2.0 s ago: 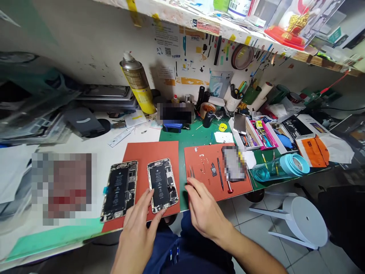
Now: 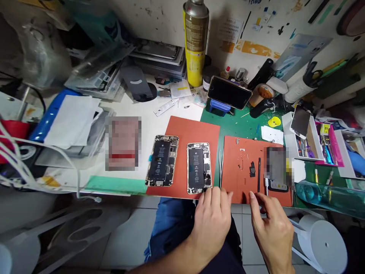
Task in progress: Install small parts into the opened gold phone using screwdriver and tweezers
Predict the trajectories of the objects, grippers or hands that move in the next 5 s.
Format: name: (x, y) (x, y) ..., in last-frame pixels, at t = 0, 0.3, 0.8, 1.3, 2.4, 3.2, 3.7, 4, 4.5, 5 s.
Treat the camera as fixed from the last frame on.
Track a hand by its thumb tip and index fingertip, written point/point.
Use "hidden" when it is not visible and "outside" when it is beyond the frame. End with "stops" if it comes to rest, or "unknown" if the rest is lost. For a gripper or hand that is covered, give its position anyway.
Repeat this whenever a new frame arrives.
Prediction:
small thin black phone part: (241, 164) (241, 164) (241, 164) (241, 164) (241, 164) (242, 163) (242, 158) (245, 157) (211, 190) (209, 193)
left hand: (225, 195)/(225, 202) (199, 215)/(203, 210) (190, 200)/(204, 191) (193, 198)/(203, 192) (192, 200)/(203, 192) (203, 209)/(209, 207) (205, 213)/(211, 211) (204, 214)/(210, 210) (213, 207)/(214, 201) (210, 202)/(214, 206)
right hand: (252, 197)/(255, 195) (256, 194)/(256, 194) (262, 197)/(263, 198) (264, 191)/(261, 191) (249, 164)/(244, 167) (247, 165)/(241, 166) (248, 160)/(241, 159) (252, 163)/(246, 162) (214, 186)/(211, 190) (212, 194)/(210, 195)

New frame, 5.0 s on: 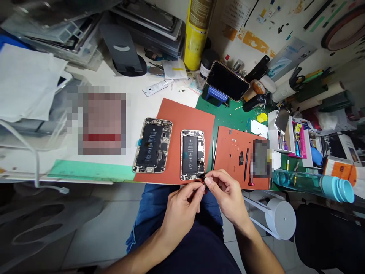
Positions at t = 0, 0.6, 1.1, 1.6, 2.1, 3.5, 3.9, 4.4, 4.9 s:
small thin black phone part: (203, 179) (203, 175) (199, 173) (198, 173) (198, 173) (196, 174) (197, 174) (198, 172) hidden
left hand: (203, 187)/(206, 191) (193, 192)/(197, 187) (189, 191)/(196, 181) (191, 191)/(197, 182) (191, 191)/(197, 182) (193, 190)/(197, 181) (193, 190)/(197, 181) (191, 191)/(197, 182) (189, 189)/(196, 181)
right hand: (206, 179)/(204, 180) (206, 173)/(205, 181) (200, 171)/(199, 177) (201, 171)/(199, 176) (201, 171)/(198, 176) (201, 175)/(198, 179) (200, 174)/(198, 179) (202, 171)/(199, 174) (224, 175)/(220, 178)

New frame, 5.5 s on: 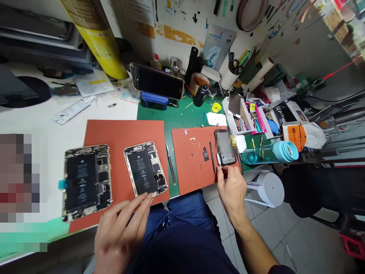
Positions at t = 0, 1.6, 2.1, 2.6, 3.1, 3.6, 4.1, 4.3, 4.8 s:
silver screwdriver with red cap: (220, 161) (210, 154) (211, 171) (193, 194) (193, 199) (189, 203) (180, 203) (177, 204) (169, 206)
right hand: (221, 168)/(221, 170) (208, 157)/(215, 150) (207, 172)/(216, 164) (193, 195)/(201, 182) (191, 201)/(198, 190) (189, 207)/(192, 194) (179, 209)/(169, 198) (178, 210)/(165, 199) (174, 212)/(151, 206)

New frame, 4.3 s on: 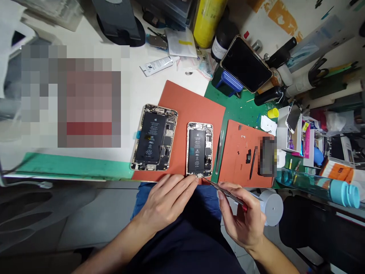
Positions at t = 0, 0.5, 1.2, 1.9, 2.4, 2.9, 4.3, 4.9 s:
silver screwdriver with red cap: (229, 195) (223, 194) (233, 186) (230, 187) (232, 192) (236, 196) (222, 194) (214, 190)
left hand: (187, 191)/(201, 181) (189, 190)/(202, 184) (192, 185)/(203, 179) (196, 185)/(201, 187) (195, 185)/(201, 188) (190, 186)/(202, 183) (190, 186)/(202, 183) (188, 185)/(200, 182)
right hand: (221, 199)/(230, 188) (220, 199)/(220, 190) (229, 190)/(240, 181) (229, 187)/(239, 182) (226, 198)/(237, 189) (229, 199)/(240, 189) (220, 201)/(218, 191) (214, 195)/(210, 199)

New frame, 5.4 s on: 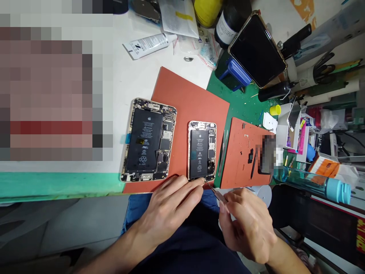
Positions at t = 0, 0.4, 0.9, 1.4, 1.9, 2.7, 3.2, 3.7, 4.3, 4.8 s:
silver screwdriver with red cap: (221, 199) (220, 198) (221, 198) (221, 197) (221, 198) (287, 169) (280, 159) (271, 160) (263, 177) (239, 190)
left hand: (189, 191)/(205, 188) (189, 191)/(205, 188) (193, 192)/(205, 187) (193, 192)/(206, 187) (193, 191)/(206, 186) (193, 187)/(207, 188) (188, 189)/(202, 191) (196, 189)/(202, 193) (197, 188)/(205, 185) (202, 192)/(207, 191)
right hand: (223, 203)/(222, 206) (220, 204)/(222, 208) (221, 202)/(221, 213) (223, 202)/(222, 211) (222, 198)/(221, 208) (285, 166)/(292, 169) (278, 154)/(281, 156) (272, 158)/(276, 159) (263, 174)/(269, 173) (240, 190)/(247, 188)

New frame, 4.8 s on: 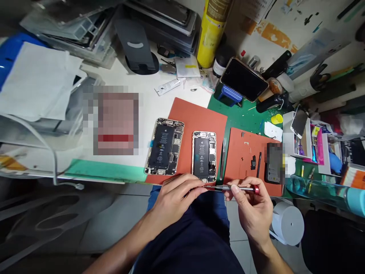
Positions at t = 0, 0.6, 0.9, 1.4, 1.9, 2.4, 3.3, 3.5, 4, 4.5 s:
silver screwdriver with red cap: (234, 188) (233, 189) (235, 191) (236, 192) (236, 192) (240, 195) (222, 198) (221, 197) (215, 195) (209, 194)
left hand: (202, 189)/(206, 188) (200, 189)/(205, 190) (200, 188)/(205, 189) (201, 189)/(207, 188) (205, 190)/(209, 190) (201, 193)/(205, 189) (194, 188)/(200, 183) (194, 188)/(201, 184) (189, 189)/(197, 185) (187, 192)/(196, 185)
right hand: (234, 187)/(242, 187) (232, 189)/(240, 189) (232, 191)/(240, 191) (231, 196)/(239, 189) (231, 196)/(240, 190) (233, 199)/(245, 194) (222, 200)/(221, 196) (221, 200)/(220, 196) (217, 201)/(210, 196) (211, 198)/(207, 202)

